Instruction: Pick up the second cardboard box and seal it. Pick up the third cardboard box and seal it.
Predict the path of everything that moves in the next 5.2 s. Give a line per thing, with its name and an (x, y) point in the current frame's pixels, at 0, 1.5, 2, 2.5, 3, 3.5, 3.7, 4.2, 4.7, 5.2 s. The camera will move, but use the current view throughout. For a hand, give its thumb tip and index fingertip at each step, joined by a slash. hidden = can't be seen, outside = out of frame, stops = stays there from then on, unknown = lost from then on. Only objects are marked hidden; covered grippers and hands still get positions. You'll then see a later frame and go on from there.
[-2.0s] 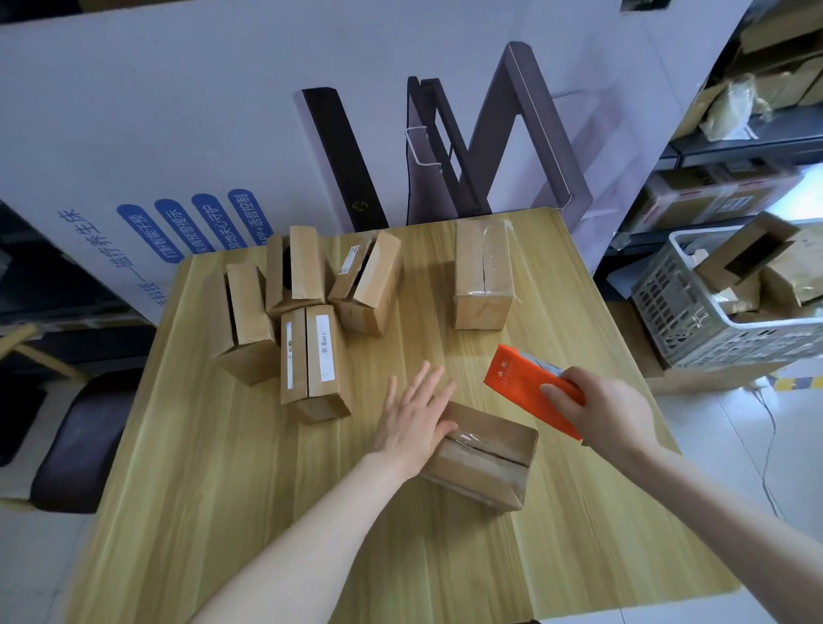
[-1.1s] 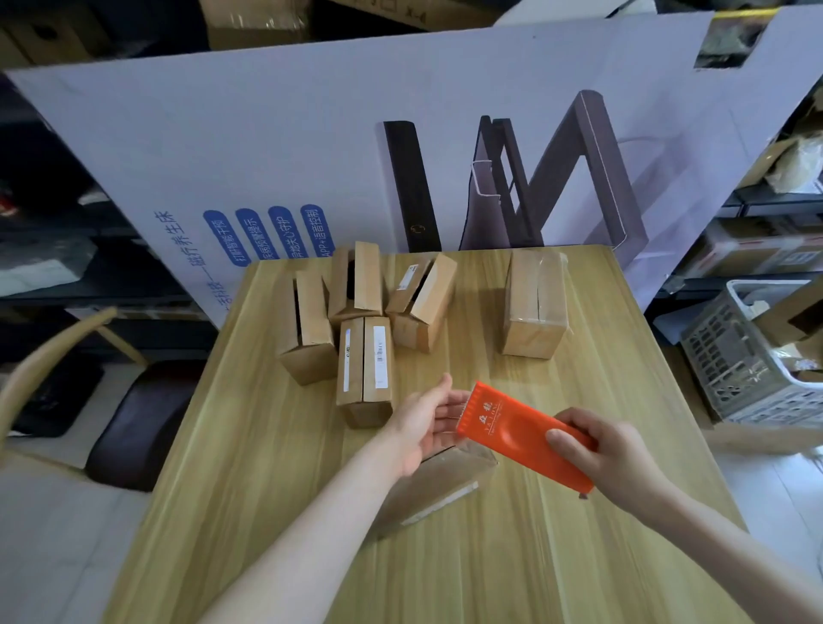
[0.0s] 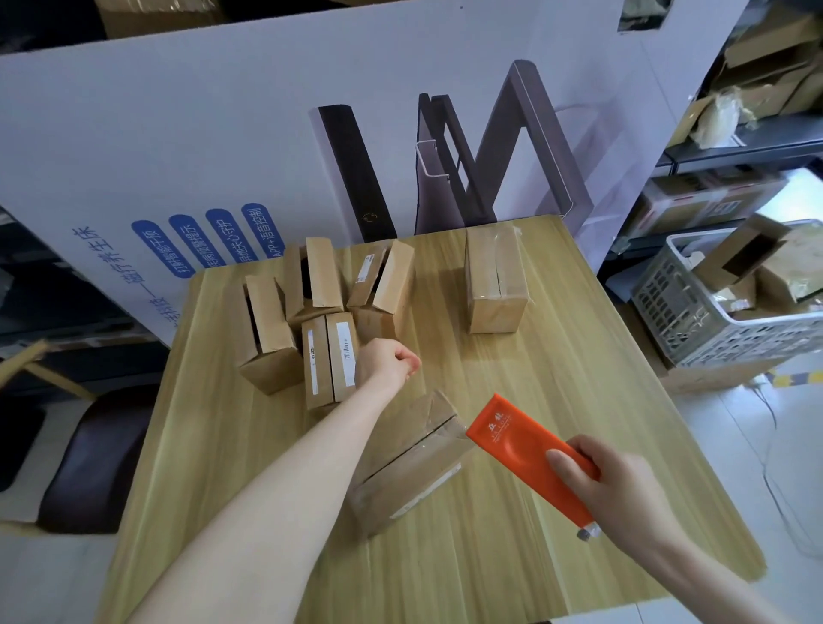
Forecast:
orange tape dispenser: (531, 458) (512, 465) (515, 467) (577, 499) (540, 405) (538, 403) (540, 403) (557, 386) (543, 354) (544, 335)
taped brown cardboard box: (409, 463) (410, 459) (414, 458) (414, 456) (481, 438) (490, 431) (491, 429) (443, 398) (431, 333) (447, 271)
left hand: (413, 358)/(422, 365) (422, 387)/(416, 396) (424, 388)/(413, 402) (421, 387)/(411, 400) (406, 414)/(407, 430) (449, 387)/(444, 359) (448, 387)/(442, 356) (407, 412)/(403, 420) (427, 358)/(422, 372) (441, 286)/(448, 296)
right hand: (552, 454)/(562, 478) (528, 460)/(539, 475) (530, 466)/(542, 476) (573, 481)/(591, 487) (554, 398)/(565, 413) (557, 403)/(560, 410) (558, 405)/(563, 413) (577, 388)/(578, 397) (560, 355)/(559, 365) (555, 343)/(558, 343)

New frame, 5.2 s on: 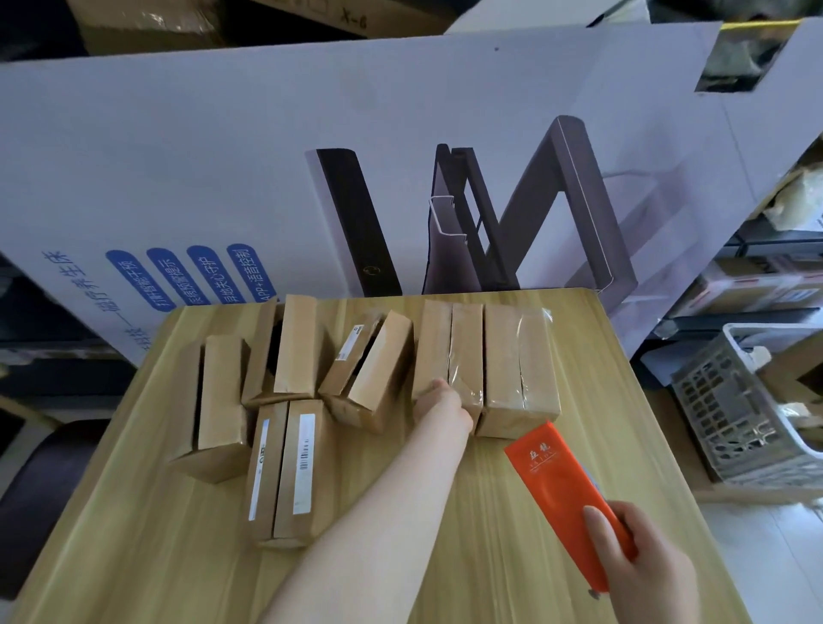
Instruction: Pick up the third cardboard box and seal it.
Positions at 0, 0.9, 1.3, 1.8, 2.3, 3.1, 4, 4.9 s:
orange tape dispenser: (566, 501) (537, 496) (526, 548) (502, 623) outside outside outside outside
cardboard box with small white label: (368, 368) (368, 409) (423, 585) outside outside stops
cardboard box with two long white labels: (288, 472) (252, 524) (222, 610) (212, 619) (232, 530) (235, 524) stops
left hand: (439, 378)/(447, 389) (387, 415)/(354, 384) outside/(423, 547) outside/(386, 587) (261, 531)/(272, 547) (363, 615)/outside (250, 608)/(253, 621) (278, 615)/(283, 622)
right hand: (581, 517)/(586, 520) (554, 512)/(557, 516) (551, 563)/(549, 579) outside outside outside outside outside

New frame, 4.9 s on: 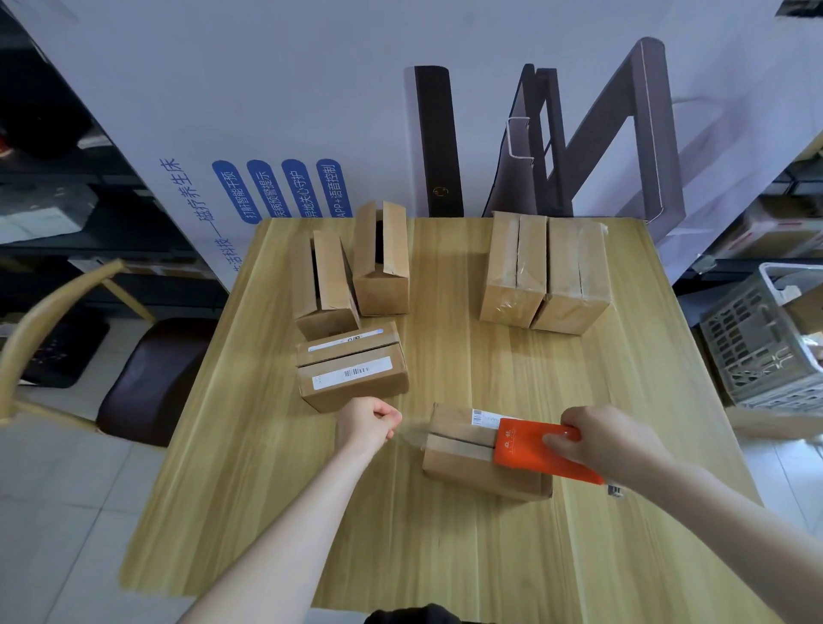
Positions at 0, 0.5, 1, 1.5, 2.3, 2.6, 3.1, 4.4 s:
orange tape dispenser: (547, 452) (547, 452) (547, 453) (526, 461) (550, 478) (582, 490) (555, 471) (559, 413)
cardboard box with small white label: (485, 453) (485, 450) (485, 450) (471, 456) (458, 446) (465, 446) (465, 447) (448, 453)
left hand: (394, 417)/(399, 420) (422, 430)/(426, 430) (414, 423)/(420, 419) (461, 431)/(465, 410) (447, 402)/(436, 379) (449, 402)/(436, 379) (446, 403)/(437, 396) (417, 438)/(409, 422)
right hand: (544, 427)/(569, 439) (548, 428)/(571, 440) (550, 431)/(572, 445) (530, 441)/(553, 458) (563, 471)/(580, 484) (597, 483)/(610, 493) (555, 449)/(581, 463) (585, 411)/(585, 439)

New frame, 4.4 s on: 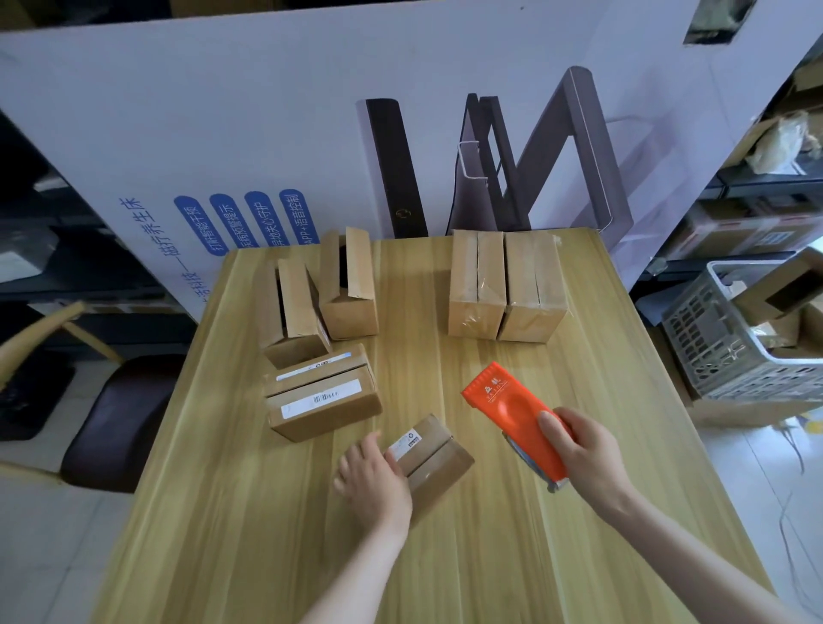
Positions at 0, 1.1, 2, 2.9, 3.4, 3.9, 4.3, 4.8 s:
orange tape dispenser: (518, 421) (492, 432) (537, 502) (519, 485) (508, 459) (537, 417) (523, 447) (550, 436)
cardboard box with small white label: (418, 471) (411, 482) (411, 482) (420, 481) (421, 490) (484, 450) (487, 456) (494, 460)
left hand: (389, 458)/(380, 442) (424, 378)/(434, 379) (424, 399)/(432, 406) (436, 414)/(427, 415) (410, 413)/(407, 431) (425, 413)/(413, 387) (449, 417)/(430, 390) (489, 420)/(492, 388)
right hand: (542, 417)/(544, 444) (511, 428)/(519, 446) (553, 493)/(564, 517) (531, 469)/(549, 494) (512, 441)/(530, 449) (546, 408)/(565, 420) (533, 445)/(550, 458) (567, 441)/(573, 444)

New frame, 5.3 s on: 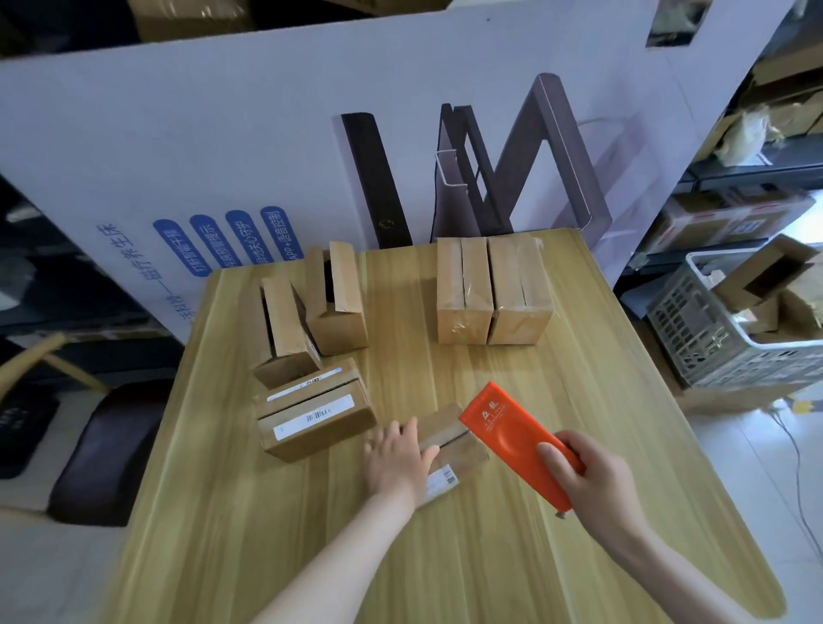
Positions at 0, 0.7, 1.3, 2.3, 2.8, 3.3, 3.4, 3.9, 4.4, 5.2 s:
orange tape dispenser: (519, 443) (517, 447) (520, 440) (533, 507) (519, 485) (514, 470) (524, 461) (561, 432) (586, 446) (591, 444)
cardboard box with small white label: (435, 457) (426, 469) (426, 469) (426, 469) (429, 468) (426, 473) (420, 479) (506, 473) (511, 480) (505, 461)
left hand: (431, 436)/(409, 411) (459, 390)/(470, 403) (440, 374)/(450, 371) (448, 391)/(455, 395) (437, 391)/(438, 420) (452, 413)/(451, 415) (432, 410)/(431, 425) (449, 431)/(439, 445) (488, 422)/(478, 396) (485, 499)/(489, 408)
right hand: (542, 450)/(542, 460) (543, 452)/(545, 460) (540, 439)/(547, 461) (550, 500)/(559, 530) (540, 468)/(554, 502) (524, 453)/(538, 469) (535, 448)/(554, 463) (579, 430)/(592, 449) (604, 449)/(612, 463) (609, 447)/(615, 456)

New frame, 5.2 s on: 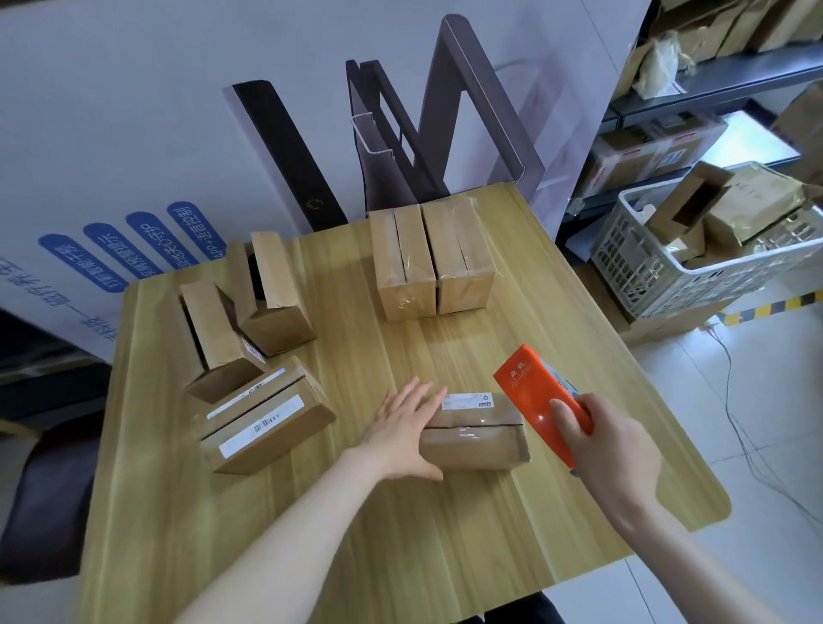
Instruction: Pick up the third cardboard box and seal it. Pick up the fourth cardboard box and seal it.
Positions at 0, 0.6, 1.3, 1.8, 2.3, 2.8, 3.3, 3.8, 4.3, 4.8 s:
orange tape dispenser: (541, 401) (501, 381) (468, 323) (453, 327) (417, 367) (432, 385) (430, 417) (418, 432) (395, 431) (424, 453)
cardboard box with small white label: (465, 431) (372, 374) (353, 278) (351, 260) (353, 269) stops
cardboard box with two long white labels: (265, 416) (265, 416) (265, 416) (265, 416) (266, 414) (384, 450) (376, 467) stops
left hand: (450, 473)/(443, 381) (380, 394)/(346, 400) (358, 277)/(326, 292) (353, 267)/(313, 261) (311, 424)/(272, 366) (434, 480)/(411, 404) (346, 373)/(377, 384) (339, 389)/(358, 404) (316, 420)/(333, 408) (268, 419)/(273, 422)
right hand: (558, 402)/(565, 408) (513, 380)/(521, 387) (473, 325)/(481, 321) (459, 323)/(466, 323) (429, 362)/(435, 365) (450, 384)/(453, 393) (453, 413)/(458, 420) (437, 427)/(444, 436) (411, 421)/(422, 431) (437, 438)/(449, 448)

